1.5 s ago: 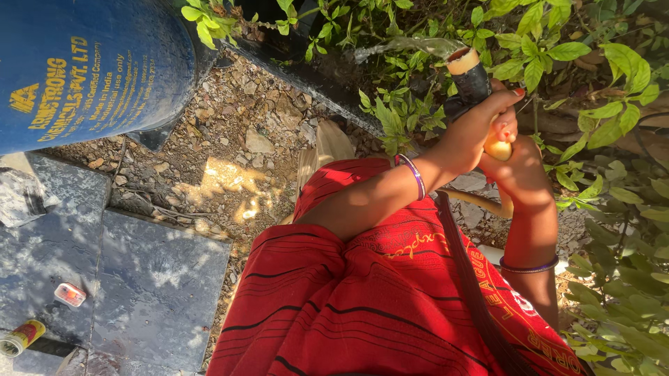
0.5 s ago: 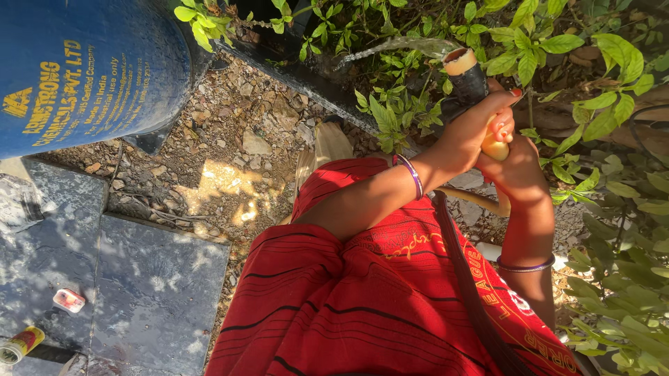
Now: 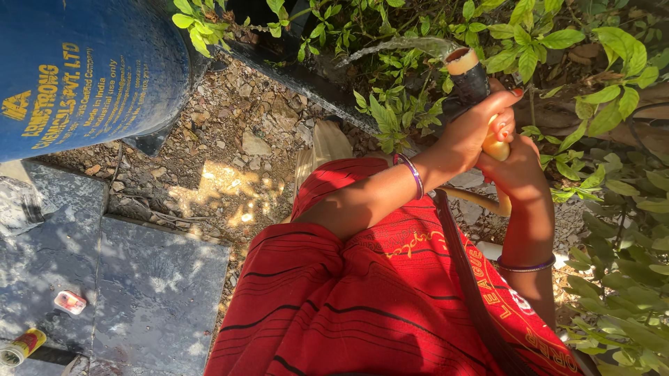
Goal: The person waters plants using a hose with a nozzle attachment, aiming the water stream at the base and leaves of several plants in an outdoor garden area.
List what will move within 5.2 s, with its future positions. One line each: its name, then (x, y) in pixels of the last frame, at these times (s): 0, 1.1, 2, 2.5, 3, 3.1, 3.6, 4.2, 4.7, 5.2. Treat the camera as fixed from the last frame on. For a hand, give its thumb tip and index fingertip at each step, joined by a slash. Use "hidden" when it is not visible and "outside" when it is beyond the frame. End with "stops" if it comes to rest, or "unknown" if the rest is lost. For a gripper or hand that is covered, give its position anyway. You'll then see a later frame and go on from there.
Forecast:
left hand: (516, 94)/(496, 119) (522, 95)/(498, 122) (520, 97)/(500, 115) (519, 97)/(498, 117) (515, 98)/(509, 113) (516, 97)/(508, 113) (515, 96)/(503, 108) (518, 96)/(498, 109) (518, 94)/(501, 108) (517, 86)/(496, 98)

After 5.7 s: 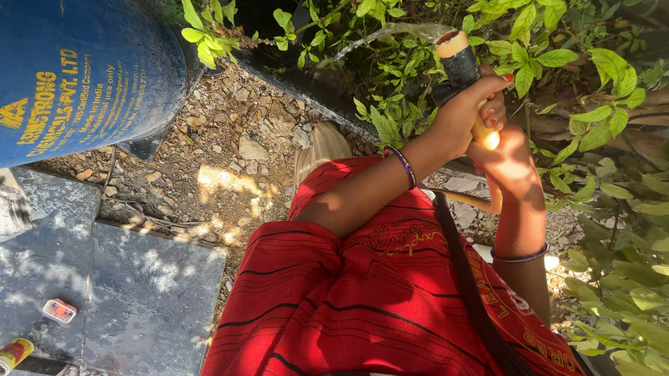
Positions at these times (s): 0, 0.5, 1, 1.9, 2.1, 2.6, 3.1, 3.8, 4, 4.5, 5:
yellow garden hose with black-taped nozzle: (463, 71) (460, 81) (457, 84) (458, 82) (457, 81) (456, 81) (456, 82) (462, 89) (478, 99) (517, 112) (503, 86)
left hand: (509, 81)/(487, 93) (503, 88)/(483, 101) (498, 92)/(481, 103) (499, 90)/(481, 101) (500, 91)/(483, 101) (498, 90)/(479, 102) (499, 92)/(477, 104) (503, 100)/(486, 113) (519, 111)/(498, 128) (546, 135)/(551, 139) (534, 108)/(519, 115)
right hand: (472, 147)/(474, 149) (458, 148)/(469, 151) (458, 149)/(466, 152) (458, 148)/(468, 153) (457, 148)/(467, 151) (461, 149)/(468, 146) (457, 148)/(465, 149) (465, 157)/(471, 159) (478, 166)/(479, 164) (496, 183)/(503, 184) (486, 164)/(488, 163)

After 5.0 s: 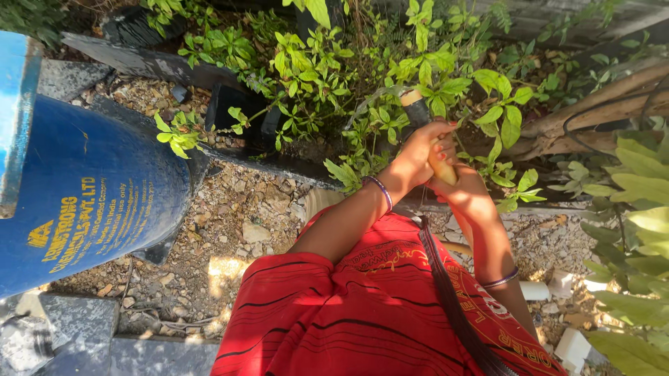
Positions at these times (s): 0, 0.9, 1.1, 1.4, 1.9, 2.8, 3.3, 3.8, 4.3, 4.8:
yellow garden hose with black-taped nozzle: (419, 115) (406, 115) (414, 113) (421, 115) (395, 120) (363, 131) stops
left hand: (452, 124)/(442, 133) (432, 122)/(425, 134) (444, 121)/(434, 133) (449, 128)/(438, 138) (424, 133)/(424, 138) (391, 138)/(390, 144) (394, 139)/(391, 145) (393, 140)/(386, 151) stops
right hand: (428, 179)/(432, 178) (394, 86)/(392, 101) (404, 86)/(402, 99) (413, 89)/(411, 101) (383, 97)/(387, 114) (346, 113)/(342, 122) (351, 111)/(342, 119) (351, 109)/(349, 115) stops

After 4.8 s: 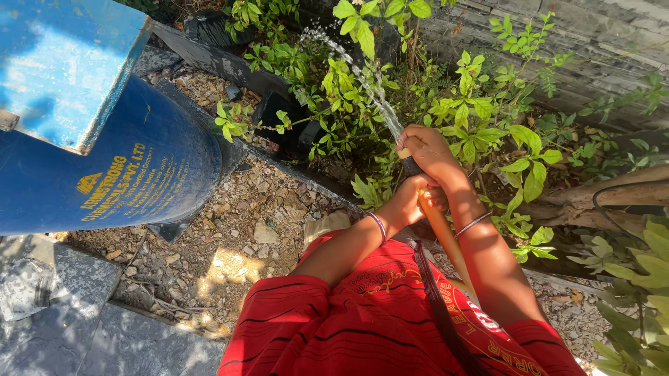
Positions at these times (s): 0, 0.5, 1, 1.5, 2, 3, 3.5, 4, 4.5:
yellow garden hose with black-taped nozzle: (411, 166) (408, 166) (407, 168) (407, 169) (414, 168) (427, 173) (428, 179) (424, 180) (430, 182)
left hand: (437, 182)/(427, 188) (433, 177)/(429, 186) (429, 174)/(429, 182) (429, 176)/(426, 183) (435, 173)/(431, 183) (450, 183)/(444, 197) (452, 189)/(445, 201) (447, 191)/(444, 202) (454, 195)/(450, 204)
right hand: (408, 141)/(401, 145) (400, 145)/(400, 149) (391, 148)/(394, 143) (390, 146)/(397, 144) (401, 142)/(410, 144) (420, 154)/(428, 152) (425, 159)/(430, 160) (422, 162)/(428, 167) (429, 162)/(435, 167)

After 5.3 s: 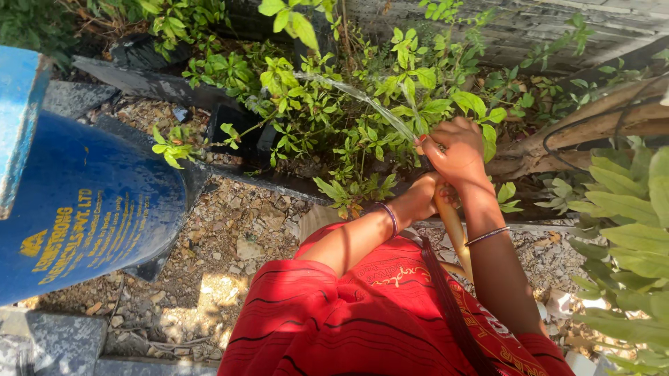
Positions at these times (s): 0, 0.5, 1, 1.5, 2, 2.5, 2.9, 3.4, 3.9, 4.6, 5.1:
yellow garden hose with black-taped nozzle: (426, 163) (488, 162) (547, 108) (466, 96) (414, 124) (452, 118) (464, 120) (456, 120) (521, 148) (527, 215) (442, 169)
left hand: (451, 176)/(449, 185) (508, 179)/(506, 188) (566, 134)/(560, 143) (494, 110)/(486, 120) (464, 136)/(457, 137) (490, 134)/(477, 143) (501, 139)/(491, 150) (495, 141)/(484, 148) (550, 172)/(542, 182) (551, 238)/(547, 244) (471, 180)/(464, 190)
right hand: (426, 141)/(429, 143) (496, 136)/(496, 139) (573, 76)/(568, 85) (517, 112)/(506, 104) (469, 237)/(445, 248) (450, 286)/(472, 285) (451, 297)/(469, 288) (445, 222)/(458, 221) (490, 236)/(500, 240) (512, 289)/(532, 282) (454, 241)/(465, 233)

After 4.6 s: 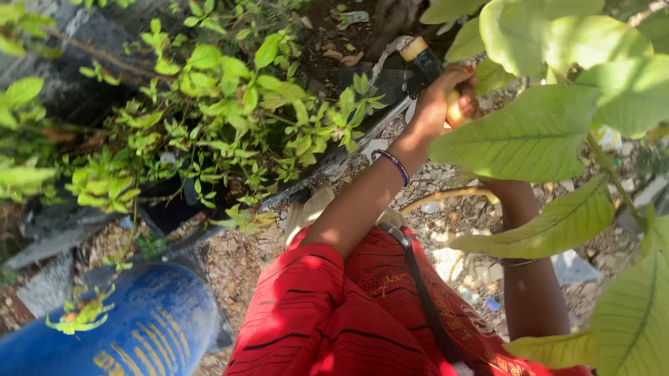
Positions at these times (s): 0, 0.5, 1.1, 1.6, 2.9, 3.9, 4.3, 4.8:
yellow garden hose with black-taped nozzle: (429, 67) (315, 102) (211, 190) (205, 193) (184, 206) (125, 215) (123, 195) (130, 174)
left hand: (466, 70)/(468, 78) (341, 95)/(346, 107) (222, 176)/(233, 181) (202, 183)/(218, 176) (176, 207)/(209, 195) (122, 214)/(170, 210) (122, 193)/(169, 185) (131, 173)/(179, 166)
right hand: (463, 151)/(478, 127) (382, 153)/(390, 132) (292, 201)/(293, 178) (282, 196)/(284, 174) (263, 194)/(272, 178) (223, 222)/(230, 204) (225, 198)/(236, 181) (236, 173)/(240, 161)

